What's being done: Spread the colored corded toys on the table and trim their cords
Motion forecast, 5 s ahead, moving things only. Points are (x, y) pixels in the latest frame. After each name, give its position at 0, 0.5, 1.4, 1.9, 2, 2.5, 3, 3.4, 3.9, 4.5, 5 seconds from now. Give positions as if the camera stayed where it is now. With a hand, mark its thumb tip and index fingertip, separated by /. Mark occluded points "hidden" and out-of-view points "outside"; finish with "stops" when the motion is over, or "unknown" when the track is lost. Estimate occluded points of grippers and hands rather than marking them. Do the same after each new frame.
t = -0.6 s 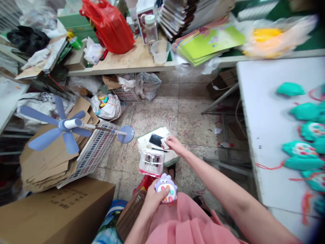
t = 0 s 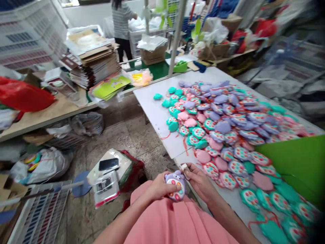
purple corded toy: (176, 186) (250, 206) (259, 193) (250, 179) (229, 160) hidden hidden hidden hidden hidden hidden
small white wiping pad: (184, 168) (252, 191) (263, 188) (269, 187) (270, 186) (256, 186) (261, 186) (263, 165) (280, 181) (303, 188) (294, 185)
purple corded toy: hidden hidden hidden hidden hidden hidden hidden (245, 157) (258, 170) (265, 172) (270, 180)
left hand: (182, 189)/(175, 179) (264, 216)/(246, 201) (277, 209)/(261, 196) (257, 188)/(249, 177) (235, 164)/(230, 157) (222, 113)/(223, 107) (238, 127)/(248, 120) (244, 164)/(253, 150) (259, 186)/(248, 160) (285, 179)/(259, 164) (288, 192)/(266, 177)
right hand: (185, 170)/(183, 167) (256, 193)/(246, 185) (268, 184)/(255, 177) unknown

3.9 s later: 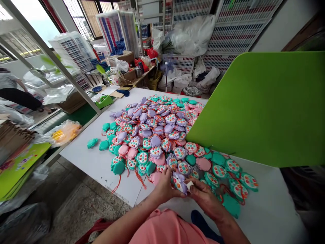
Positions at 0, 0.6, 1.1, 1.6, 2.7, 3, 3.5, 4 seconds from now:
small white wiping pad: (190, 186) (199, 185) (193, 189) (184, 189) (177, 190) (177, 188) (175, 184) (183, 179)
purple corded toy: (179, 182) (179, 186) (182, 195) (182, 200) (175, 202) (174, 200) (172, 194) (152, 173)
left hand: (186, 198)/(176, 170) (185, 190)/(178, 175) (192, 202)/(184, 187) (189, 207)/(186, 190) (182, 209)/(179, 192) (181, 208)/(179, 190) (179, 205)/(175, 183) (156, 174)/(152, 164)
right hand: (190, 184)/(185, 181) (197, 178)/(193, 173) (192, 183)/(187, 179) (185, 188)/(182, 182) (174, 189)/(172, 183) (173, 188)/(171, 180) (171, 183)/(169, 180) (182, 178)/(180, 176)

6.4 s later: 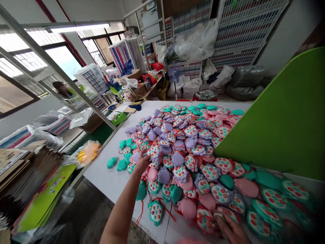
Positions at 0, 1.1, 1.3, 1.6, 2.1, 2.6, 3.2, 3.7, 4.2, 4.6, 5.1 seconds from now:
small white wiping pad: (219, 218) (214, 228) (220, 243) (210, 238) outside outside outside (218, 238) outside outside (229, 229)
purple corded toy: hidden (196, 243) (196, 242) outside outside outside outside (200, 243) hidden hidden hidden
left hand: (151, 155)/(147, 149) (193, 235)/(187, 221) (187, 229)/(187, 219) outside/(200, 238) outside/(205, 243) outside outside outside/(199, 231) unknown
right hand: (217, 216)/(212, 215) (213, 228)/(206, 217) (217, 236)/(211, 225) (210, 240)/(203, 228) (214, 241)/(204, 228) outside/(199, 234) outside/(199, 235) (215, 225)/(209, 219) (225, 232)/(222, 225) (226, 235)/(222, 226) (217, 224)/(211, 208)

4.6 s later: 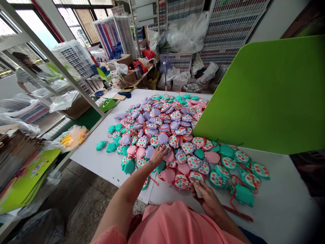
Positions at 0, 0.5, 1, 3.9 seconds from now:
small white wiping pad: (197, 190) (196, 179) (193, 180) (224, 184)
purple corded toy: hidden (172, 156) (183, 178) hidden
left hand: (161, 156)/(169, 148) (172, 162)/(171, 151) (184, 178)/(178, 168) unknown
right hand: (193, 182)/(192, 179) (188, 177)/(185, 169) (186, 177)/(183, 165) (219, 182)/(217, 180)

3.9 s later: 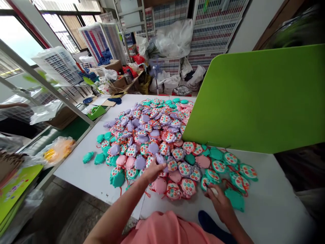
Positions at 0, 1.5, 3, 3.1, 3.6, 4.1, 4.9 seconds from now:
small white wiping pad: (214, 192) (182, 195) (177, 200) (176, 200) (177, 203) (178, 204) (180, 204)
purple corded toy: hidden (164, 200) (166, 202) (166, 202) (166, 205) stops
right hand: (208, 190)/(207, 187) (177, 193)/(173, 190) (181, 199)/(170, 192) (181, 199)/(170, 193) (183, 202)/(171, 197) (183, 202)/(171, 198) (183, 205)/(172, 199)

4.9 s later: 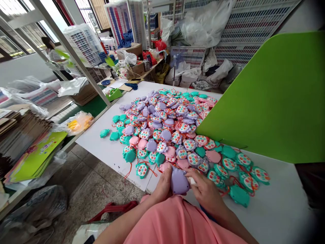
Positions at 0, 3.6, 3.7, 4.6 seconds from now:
small white wiping pad: (192, 181) (193, 181) (193, 182) (197, 200)
purple corded toy: (180, 182) (175, 179) (175, 179) (177, 194)
thin red cutting tool: hidden (187, 180) (188, 181) (201, 201)
left hand: (171, 163)/(180, 169) (168, 162)/(174, 166) (169, 162)/(174, 168) (185, 177)/(180, 183)
right hand: (195, 182)/(184, 176) (188, 178)/(189, 179) unknown

